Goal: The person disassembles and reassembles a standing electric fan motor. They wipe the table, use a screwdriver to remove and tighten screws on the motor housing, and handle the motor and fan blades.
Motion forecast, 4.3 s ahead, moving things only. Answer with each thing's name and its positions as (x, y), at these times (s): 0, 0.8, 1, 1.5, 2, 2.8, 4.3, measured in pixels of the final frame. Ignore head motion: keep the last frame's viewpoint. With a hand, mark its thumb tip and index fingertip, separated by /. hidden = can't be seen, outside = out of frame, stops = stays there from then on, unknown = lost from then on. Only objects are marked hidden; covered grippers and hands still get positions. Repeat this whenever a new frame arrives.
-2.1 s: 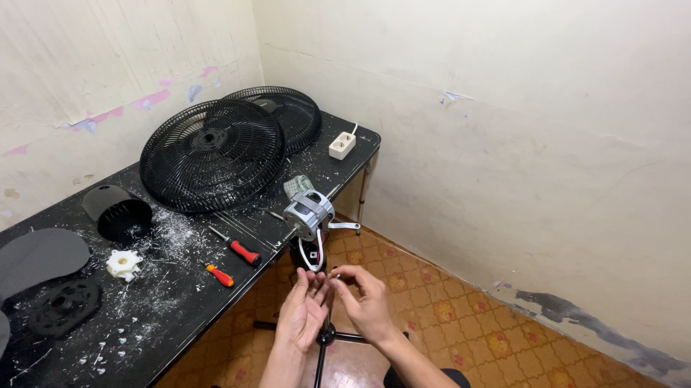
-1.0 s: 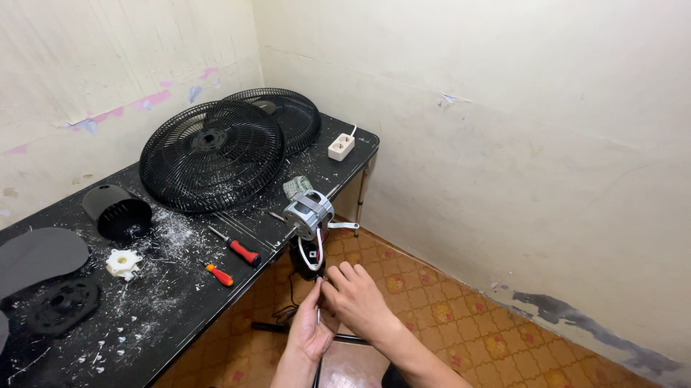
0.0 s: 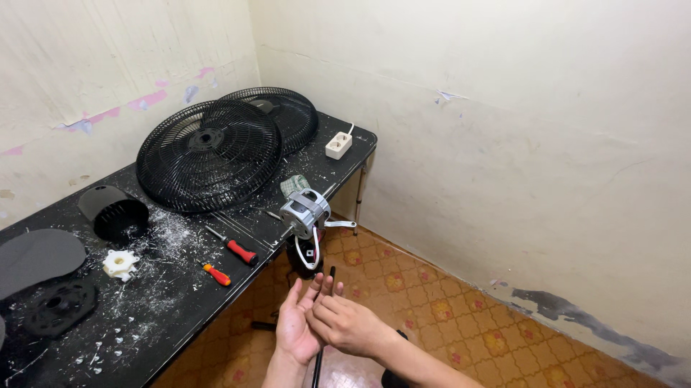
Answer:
small silver screw: (309, 297) (310, 282) (291, 271) hidden hidden hidden hidden
left hand: (299, 279)/(320, 277) (301, 288)/(306, 281) (282, 278)/(286, 273) (309, 250)/(304, 249) (304, 251)/(303, 250) (302, 240)/(299, 241) (289, 239)/(285, 239)
right hand: (322, 328)/(313, 313) (313, 284)/(307, 276) (314, 286)/(308, 253) (331, 279)/(332, 235) (319, 281)/(316, 237) (315, 282)/(313, 236) (314, 260)/(312, 232)

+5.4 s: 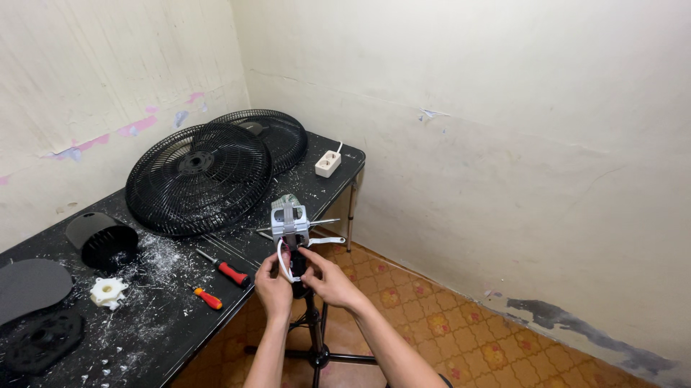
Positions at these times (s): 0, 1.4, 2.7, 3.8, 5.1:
right hand: (304, 279)/(300, 248) (310, 247)/(310, 246) (311, 248)/(310, 247) (312, 252)/(314, 244) (296, 252)/(312, 243)

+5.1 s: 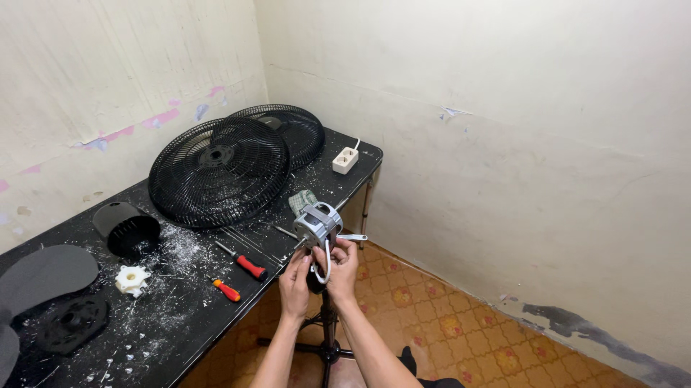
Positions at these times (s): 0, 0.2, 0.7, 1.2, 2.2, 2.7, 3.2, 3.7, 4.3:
small orange and red screwdriver: (226, 289) (226, 289) (228, 290) (214, 280) (275, 276) (281, 274) stops
left hand: (305, 259)/(312, 250) (282, 269)/(288, 261) (220, 294)/(236, 275) (221, 284)/(216, 270) (278, 275)/(279, 272) (287, 274)/(289, 270) (286, 275)/(287, 270) (290, 274)/(289, 270) (291, 273)/(288, 269)

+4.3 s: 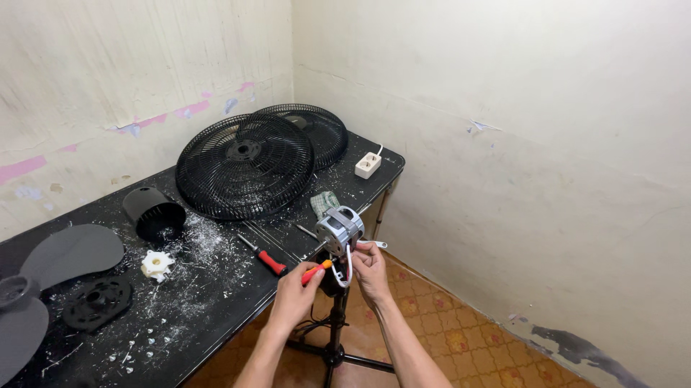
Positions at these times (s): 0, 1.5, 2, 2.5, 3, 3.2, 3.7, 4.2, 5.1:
small orange and red screwdriver: (315, 271) (310, 260) (312, 259) (313, 260) (315, 257) (313, 258) stops
left hand: (320, 272)/(316, 269) (315, 264)/(309, 260) (317, 260)/(314, 256) (318, 257)/(313, 259) (322, 256)/(316, 254) (315, 263)/(314, 252) (313, 267)/(308, 260) (312, 255)/(310, 259) (309, 259)/(308, 258)

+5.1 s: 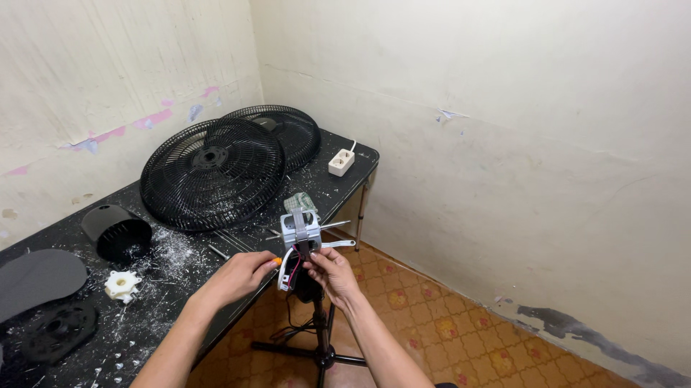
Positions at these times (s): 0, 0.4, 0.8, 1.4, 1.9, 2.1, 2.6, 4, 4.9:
small orange and red screwdriver: (273, 263) (274, 260) (276, 266) (275, 265) (276, 270) (276, 270) (281, 267) (288, 270) (286, 274)
left hand: (273, 264)/(274, 263) (275, 263)/(274, 254) (275, 267)/(273, 274) (278, 269)/(268, 268) (278, 266)/(272, 283) (281, 270)/(275, 278) (282, 266)/(271, 278) (294, 272)/(284, 277) (288, 270)/(282, 287)

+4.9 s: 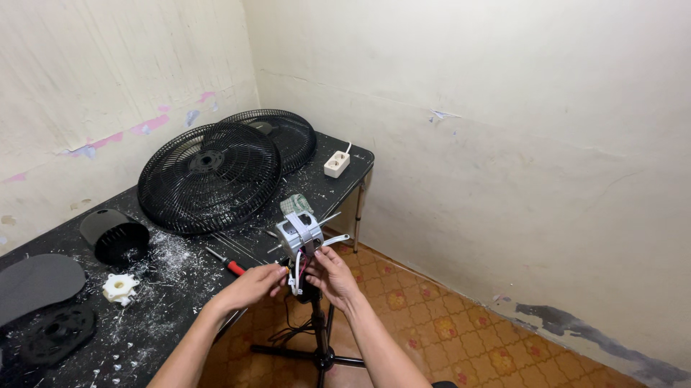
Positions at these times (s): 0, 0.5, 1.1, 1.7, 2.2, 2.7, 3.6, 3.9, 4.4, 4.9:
silver fan motor: (299, 233) (296, 236) (300, 230) (299, 231) (299, 231) (316, 234) (299, 237) (302, 234) (301, 235) (309, 237)
small orange and red screwdriver: (282, 274) (277, 274) (264, 279) (315, 273) (350, 285) (361, 295) (343, 283) (340, 281) (340, 279) (340, 268)
left hand: (284, 270)/(278, 287) (284, 275)/(276, 280) (265, 275)/(264, 284) (315, 272)/(308, 257) (288, 242)/(295, 216) (328, 247)/(318, 217) (276, 252)/(259, 234) (292, 237)/(290, 218) (291, 240)/(292, 219) (283, 238)/(299, 224)
right hand: (318, 253)/(315, 252) (315, 256)/(314, 256) (321, 252)/(317, 251) (310, 291)/(311, 262) (346, 296)/(342, 283) (354, 298)/(350, 289) (341, 288)/(345, 274) (337, 285)/(341, 270) stops

